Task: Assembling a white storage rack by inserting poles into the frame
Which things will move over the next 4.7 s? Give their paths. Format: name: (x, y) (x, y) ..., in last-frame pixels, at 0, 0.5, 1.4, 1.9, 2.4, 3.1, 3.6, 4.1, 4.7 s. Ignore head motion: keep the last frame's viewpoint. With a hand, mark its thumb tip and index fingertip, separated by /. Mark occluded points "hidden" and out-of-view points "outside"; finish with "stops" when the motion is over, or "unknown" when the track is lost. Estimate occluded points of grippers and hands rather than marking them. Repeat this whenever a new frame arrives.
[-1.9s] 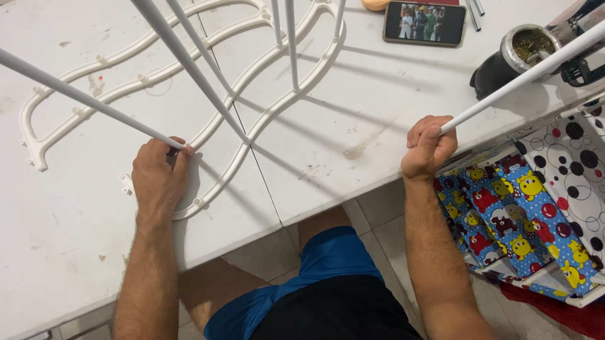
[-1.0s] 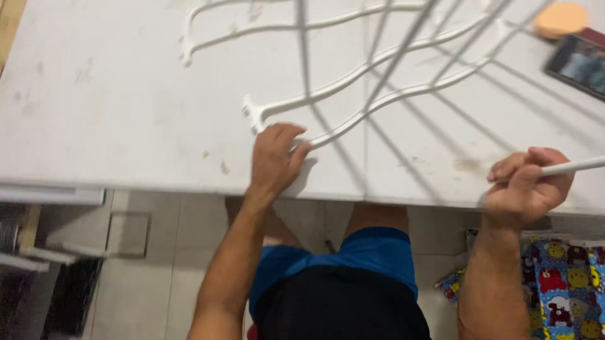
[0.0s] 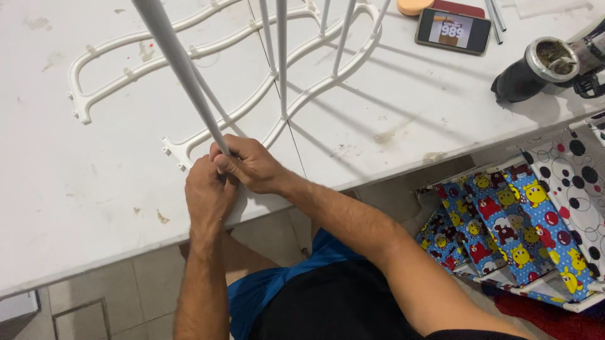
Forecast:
gray metal pole: (184, 74) (179, 75) (116, 55) (111, 82) (115, 49) (133, 54) (133, 57) (142, 81) (164, 101)
left hand: (233, 166)/(226, 176) (234, 165)/(225, 173) (241, 164)/(232, 172) (226, 165)/(223, 174) (239, 160)/(230, 168) (232, 164)/(227, 166) (233, 154)/(222, 154) (235, 167)/(229, 167) (232, 158)/(223, 158)
right hand: (214, 158)/(213, 165) (212, 151)/(221, 148) (186, 116)/(170, 144) (178, 125)/(171, 140) (168, 95)/(175, 136) (166, 99)/(177, 128) (163, 101)/(182, 133) (222, 168)/(226, 121) (371, 130)/(377, 131)

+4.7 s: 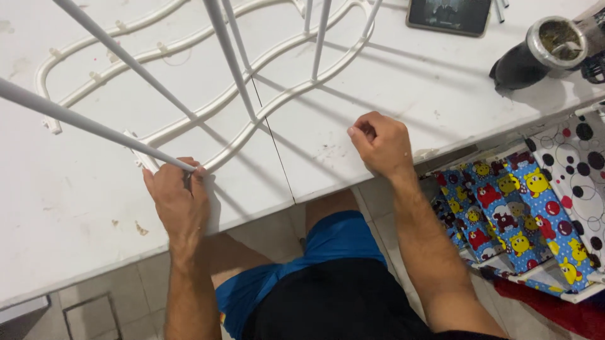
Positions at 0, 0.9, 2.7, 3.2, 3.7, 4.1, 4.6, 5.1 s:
white wavy rack frame with poles: (253, 99) (245, 100) (268, 82) stops
left hand: (203, 166)/(195, 166) (139, 161)/(139, 149) unknown
right hand: (352, 129)/(358, 129) (350, 133)/(354, 135) (346, 139)/(357, 141) (376, 179)/(378, 174) (472, 140)/(461, 137) (552, 127)/(536, 131) (530, 182)/(524, 187) (545, 153)/(530, 153)

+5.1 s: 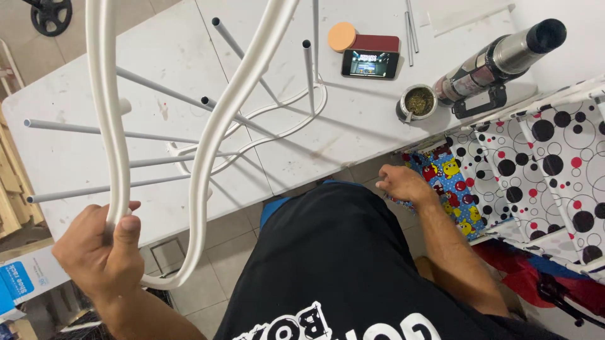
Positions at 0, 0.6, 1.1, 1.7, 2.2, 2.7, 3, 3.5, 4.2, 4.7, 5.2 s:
white wavy plastic side frame: (168, 99) (164, 93) (192, 102) (234, 94) (226, 90) (223, 90) (222, 92) (219, 92) (211, 94) (212, 95) (230, 100)
left hand: (130, 217)/(136, 206) (123, 197)/(127, 183) (129, 200)/(114, 191) (138, 205)/(126, 195) (133, 209)/(120, 198) (130, 210)/(118, 198) (133, 211)/(118, 199) (130, 216)/(116, 206) (128, 218)/(116, 211) (127, 221)/(114, 212) (131, 229)/(117, 216)

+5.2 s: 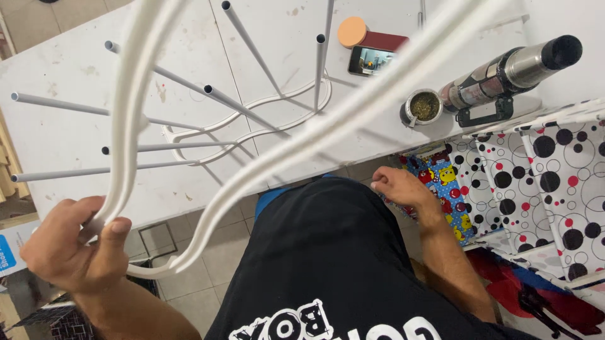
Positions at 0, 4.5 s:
white wavy plastic side frame: (236, 90) (128, 80)
left hand: (124, 218)/(109, 203) (16, 87)/(38, 76)
right hand: (374, 184)/(374, 184) (241, 10)/(280, 23)

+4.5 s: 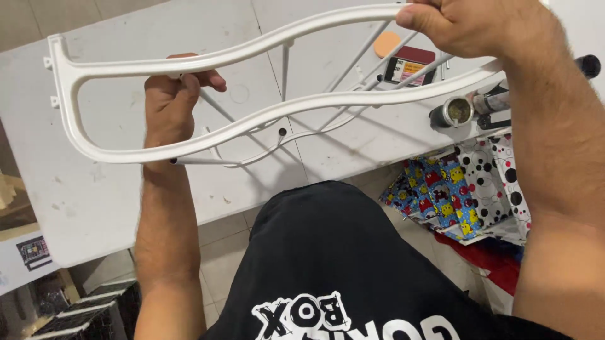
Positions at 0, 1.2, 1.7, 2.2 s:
left hand: (194, 71)/(207, 63) (163, 62)/(179, 75) (163, 62)/(183, 67) (164, 60)/(179, 50)
right hand: (402, 14)/(427, 28) (380, 28)/(396, 42) unknown

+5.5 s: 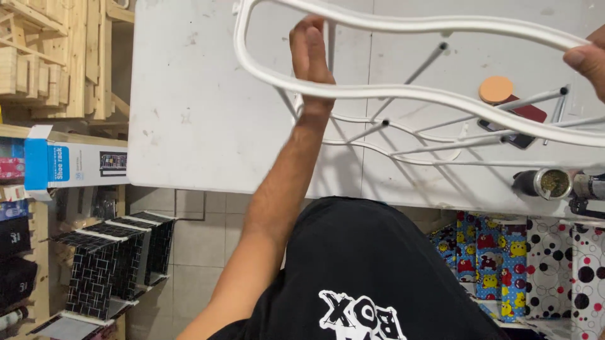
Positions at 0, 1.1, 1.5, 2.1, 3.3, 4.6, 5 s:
white wavy plastic side frame: (425, 59) (421, 64) (418, 71) (431, 71) hidden (419, 51) (418, 48)
left hand: (310, 32)/(326, 23) (320, 20)/(323, 8) (416, 58)/(424, 25) (443, 46)/(453, 31) (362, 127)/(370, 93) (367, 97)/(371, 93) (363, 94)/(369, 91)
right hand: (568, 47)/(588, 59) (554, 53)/(586, 74) (552, 62)/(576, 76) (546, 69)/(563, 86) unknown

